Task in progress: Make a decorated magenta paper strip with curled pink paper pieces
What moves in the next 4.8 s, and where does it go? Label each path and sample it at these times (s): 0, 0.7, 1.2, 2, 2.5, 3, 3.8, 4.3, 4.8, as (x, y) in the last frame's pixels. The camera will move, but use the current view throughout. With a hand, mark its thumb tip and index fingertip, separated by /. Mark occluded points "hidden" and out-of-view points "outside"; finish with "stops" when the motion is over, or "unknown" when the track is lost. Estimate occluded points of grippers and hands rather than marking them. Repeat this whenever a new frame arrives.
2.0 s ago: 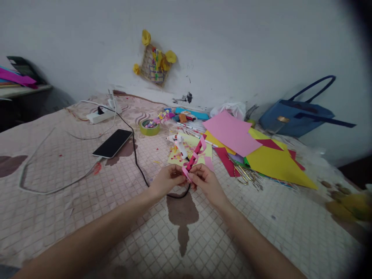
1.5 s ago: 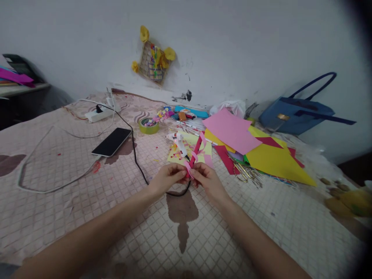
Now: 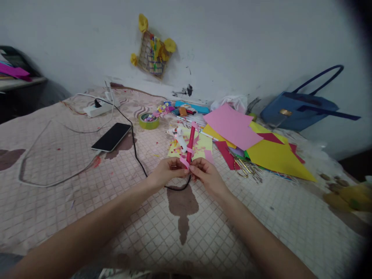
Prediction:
magenta paper roll with pink spiral strip: (191, 146) (192, 148) (192, 147) (190, 146) (189, 146) (187, 144) (178, 134) (182, 132) (188, 142)
gold-handled scissors: (242, 167) (242, 167) (242, 167) (242, 167) (242, 167) (242, 167) (239, 165) (227, 152) (211, 178)
left hand: (190, 173)/(188, 170) (189, 170)/(187, 169) (189, 170)/(188, 169) (188, 167)/(187, 166) (188, 166)/(186, 167) (186, 164)/(184, 164) (178, 155)/(176, 155) (181, 153)/(180, 153) (183, 160)/(180, 159)
right hand: (191, 167)/(193, 167) (190, 168)/(192, 168) (190, 168)/(192, 166) (192, 164)/(191, 166) (188, 168)/(190, 172) (194, 163)/(194, 170) (237, 162)/(244, 165) (225, 158)/(226, 156) (210, 189)/(215, 190)

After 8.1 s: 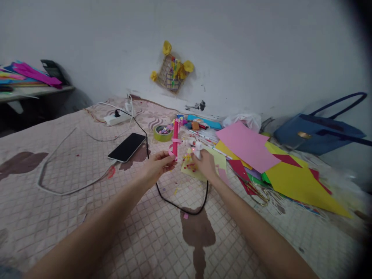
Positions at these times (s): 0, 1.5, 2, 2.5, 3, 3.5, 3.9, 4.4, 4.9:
white hot glue gun: (198, 150) (204, 173) stops
right hand: (193, 154)/(195, 156) (202, 183)/(200, 183) stops

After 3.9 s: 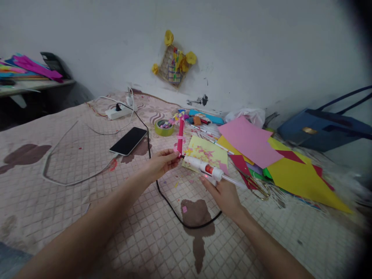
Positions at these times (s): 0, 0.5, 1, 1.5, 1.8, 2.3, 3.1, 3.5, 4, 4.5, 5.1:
magenta paper roll with pink spiral strip: (180, 136) (180, 137) (179, 136) (170, 129) (180, 136) (202, 152) (208, 160) (209, 162) (212, 167) (216, 172) (218, 173)
white hot glue gun: (205, 168) (205, 169) (206, 168) (201, 146) (192, 141) (194, 146) stops
left hand: (180, 154)/(178, 154) (180, 153)/(178, 154) (181, 155)/(178, 154) (172, 147)/(169, 146) (181, 154)/(177, 153) (200, 173)/(198, 172) (204, 182)/(200, 180) (204, 181)/(200, 181) (207, 186)/(200, 186) (209, 192)/(201, 190) (209, 194)/(202, 190)
right hand: (202, 178)/(204, 179) (203, 178)/(204, 178) (203, 178)/(204, 177) (196, 151)/(198, 154) (190, 147)/(191, 146) (206, 177)/(203, 167) (202, 185)/(204, 177) (218, 177)/(210, 174) (238, 169)/(234, 182) (246, 167)/(238, 171) (252, 166)/(246, 164)

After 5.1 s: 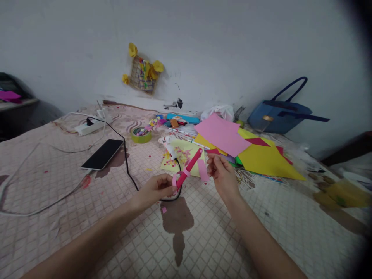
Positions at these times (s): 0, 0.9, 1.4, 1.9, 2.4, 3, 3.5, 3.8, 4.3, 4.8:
magenta paper roll with pink spiral strip: (188, 170) (192, 174) (186, 168) (190, 174) (191, 174) (194, 172) (194, 172) (191, 174) (167, 163) (145, 160)
left hand: (180, 190)/(176, 189) (181, 195)/(177, 194) (177, 187)/(174, 180) (180, 194)/(177, 183) (173, 178)/(172, 177) (178, 186)/(174, 184) (175, 182)/(173, 177) (182, 191)/(181, 186) (164, 174)/(163, 172) (148, 166)/(144, 164)
right hand: (215, 157)/(211, 157) (215, 157)/(214, 154) (196, 168)/(193, 174) (193, 169)/(193, 174) (193, 169)/(193, 173) (196, 167)/(195, 171) (195, 168)/(196, 172) (189, 172)/(189, 176) (203, 165)/(193, 172) (203, 164)/(197, 170)

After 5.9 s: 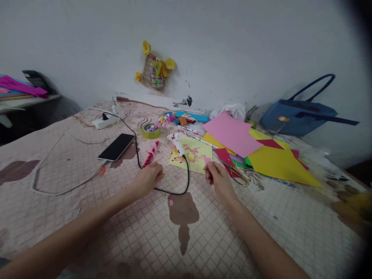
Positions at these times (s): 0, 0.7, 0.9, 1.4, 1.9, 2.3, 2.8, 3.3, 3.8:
tiny magenta paper piece: hidden (212, 181) (212, 181) (212, 181) (212, 181) (212, 181) (212, 180) (200, 169) (195, 172)
left hand: (162, 175)/(161, 178) (172, 161)/(174, 162) (171, 165)/(171, 166) (179, 175)/(180, 175) (178, 169)/(180, 171) (181, 174)/(182, 176) (180, 170)/(181, 170) (185, 176)/(186, 176) (198, 172)/(194, 178)
right hand: (207, 164)/(205, 171) (181, 183)/(177, 182) (191, 169)/(186, 165) (218, 170)/(216, 168) (221, 178)/(214, 174) (220, 171)/(219, 174) (215, 182)/(214, 181) (203, 170)/(199, 172) (198, 170)/(195, 173)

